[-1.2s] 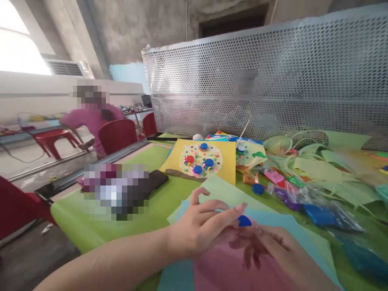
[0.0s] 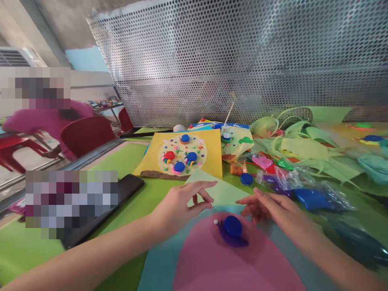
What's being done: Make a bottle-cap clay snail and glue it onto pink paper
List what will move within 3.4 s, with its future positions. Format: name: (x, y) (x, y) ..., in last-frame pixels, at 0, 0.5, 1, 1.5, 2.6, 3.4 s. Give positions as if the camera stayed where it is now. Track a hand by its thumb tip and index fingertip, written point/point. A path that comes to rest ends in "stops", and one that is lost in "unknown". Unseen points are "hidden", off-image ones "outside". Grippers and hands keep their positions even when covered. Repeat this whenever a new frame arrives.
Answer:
left hand: (209, 203)/(216, 185) (212, 210)/(224, 192) (219, 216)/(235, 189) (219, 215)/(233, 187) (205, 211)/(230, 189) (203, 205)/(224, 180)
right hand: (250, 190)/(240, 205) (248, 193)/(237, 208) (248, 193)/(237, 206) (248, 194)/(237, 208) (246, 194)/(237, 208) (289, 182)/(282, 169)

